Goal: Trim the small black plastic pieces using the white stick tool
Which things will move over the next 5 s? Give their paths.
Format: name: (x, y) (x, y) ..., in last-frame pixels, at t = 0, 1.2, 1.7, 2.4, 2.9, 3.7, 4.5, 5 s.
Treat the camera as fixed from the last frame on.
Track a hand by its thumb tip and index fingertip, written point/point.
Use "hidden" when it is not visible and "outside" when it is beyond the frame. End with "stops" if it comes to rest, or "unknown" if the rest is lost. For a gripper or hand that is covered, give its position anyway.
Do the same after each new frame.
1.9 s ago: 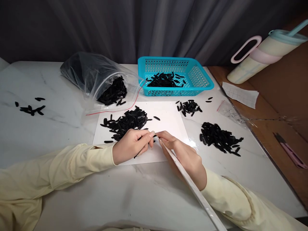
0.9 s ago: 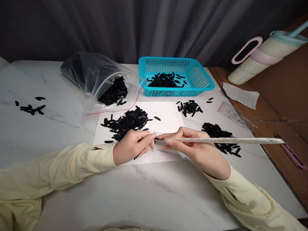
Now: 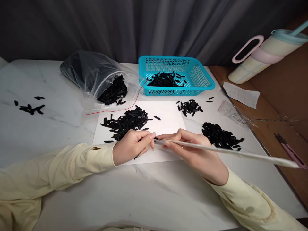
white stick craft knife: (221, 151) (215, 129) (213, 133) (177, 157) (167, 156) stops
handful of black plastic pieces: (138, 153) (138, 153) (138, 153) hidden hidden (155, 119) (154, 122) (154, 121)
small black plastic piece: (156, 139) (157, 135) (157, 136) (178, 113) hidden hidden hidden hidden
left hand: (155, 134)/(151, 150) (155, 132)/(153, 147) (155, 134)/(153, 148) (180, 113)/(173, 128) (232, 137)/(216, 136) (174, 103)/(162, 116) (172, 120)/(162, 125) (171, 116)/(164, 118)
right hand: (165, 142)/(170, 150) (172, 131)/(178, 138) (169, 136)/(174, 142) (168, 134)/(161, 130) (167, 131)/(159, 129) (162, 136)/(167, 144) (152, 139)/(160, 143) (153, 134)/(159, 143)

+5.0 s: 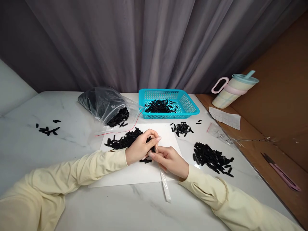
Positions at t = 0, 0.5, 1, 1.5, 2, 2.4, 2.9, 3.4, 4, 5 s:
handful of black plastic pieces: (150, 142) (146, 142) (142, 139) (141, 139) (140, 147) (142, 152) (141, 154) (144, 145) (143, 149) (143, 148)
small black plastic piece: (153, 150) (153, 148) (154, 147) (156, 145) (155, 148) (156, 151) (160, 152) (160, 151) (158, 153) (161, 152)
left hand: (163, 138)/(158, 139) (157, 130)/(154, 133) (157, 142)/(154, 147) (155, 142)/(152, 147) (158, 142)/(154, 147) (162, 146)/(154, 152) (161, 154)/(160, 160) (160, 154)/(160, 155) (158, 156)/(159, 154) (160, 152)/(158, 158)
right hand: (149, 153)/(154, 162) (152, 152)/(155, 161) (155, 150)/(154, 161) (157, 147)/(155, 158) (153, 152)/(158, 158) (154, 155)/(156, 144) (156, 157)/(158, 152) (156, 155)/(161, 150) (163, 150)/(163, 161) (165, 150)/(165, 161)

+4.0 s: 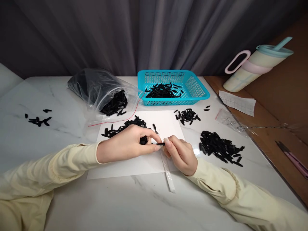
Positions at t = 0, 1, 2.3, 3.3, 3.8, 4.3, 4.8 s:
handful of black plastic pieces: (143, 140) (143, 139) (136, 146) (134, 145) (132, 147) (133, 149) (134, 156)
small black plastic piece: (161, 144) (164, 143) (164, 142) (163, 140) (163, 143) (165, 146) (169, 150)
left hand: (161, 147)/(161, 145) (163, 144)/(161, 150) (164, 139)/(160, 150) (160, 135)/(136, 147) (164, 138)/(144, 155) (166, 142)/(171, 155) (169, 150)/(151, 159)

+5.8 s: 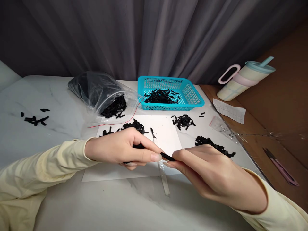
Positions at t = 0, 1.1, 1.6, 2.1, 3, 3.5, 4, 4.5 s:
handful of black plastic pieces: (136, 150) (137, 150) (136, 151) (141, 154) (141, 158) (140, 149) (128, 118) hidden
small black plastic piece: (167, 157) (166, 161) (165, 164) (184, 161) (235, 156) hidden hidden hidden
left hand: (160, 158)/(165, 166) (158, 163)/(164, 168) (155, 164)/(163, 173) (161, 164)/(167, 172) (164, 155)/(161, 167) (158, 140)/(156, 150) (140, 114)/(133, 126) (145, 136)/(146, 135)
right hand: (173, 162)/(181, 171) (174, 165)/(179, 173) (170, 168)/(175, 178) (192, 164)/(200, 175) (241, 159)/(241, 166) (180, 172)/(190, 183) (145, 157)/(157, 164) (155, 148)/(163, 157)

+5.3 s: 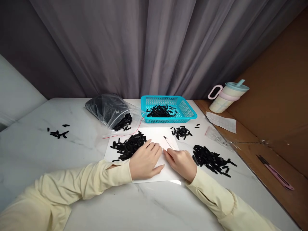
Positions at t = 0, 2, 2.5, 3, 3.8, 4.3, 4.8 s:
handful of black plastic pieces: hidden hidden hidden (140, 137) (143, 143) (146, 147) (144, 146)
left hand: (165, 166)/(161, 148) (150, 142)/(154, 144) unknown
right hand: (166, 150)/(170, 159) outside unknown

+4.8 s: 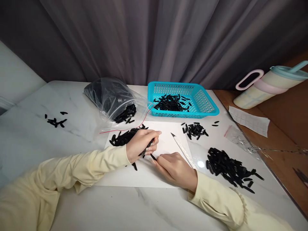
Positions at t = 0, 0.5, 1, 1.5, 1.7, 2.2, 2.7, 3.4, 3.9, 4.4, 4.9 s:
handful of black plastic pieces: (148, 146) (143, 152) (138, 154) (137, 153) (137, 153) (139, 153) (139, 154) (136, 152) stops
small black plastic piece: (154, 157) (156, 156) (157, 154) (158, 154) (158, 153) (160, 152) (156, 158) (161, 153) stops
left hand: (162, 133)/(154, 142) (162, 146)/(150, 156) (161, 146)/(149, 157) (159, 147)/(153, 150) (159, 147)/(153, 150) (161, 147)/(156, 150) (161, 155)/(155, 157) (158, 150)/(158, 152) (159, 147)/(152, 151) (161, 148)/(154, 151) (158, 145)/(154, 149)
right hand: (155, 161)/(162, 170) (158, 160)/(165, 170) (159, 158)/(162, 166) (159, 157)/(159, 162) (159, 156)/(159, 161) (160, 154)/(165, 163) (157, 162)/(156, 151) (160, 155)/(163, 159) (160, 155)/(165, 159) (159, 156)/(163, 159) (162, 155)/(160, 154)

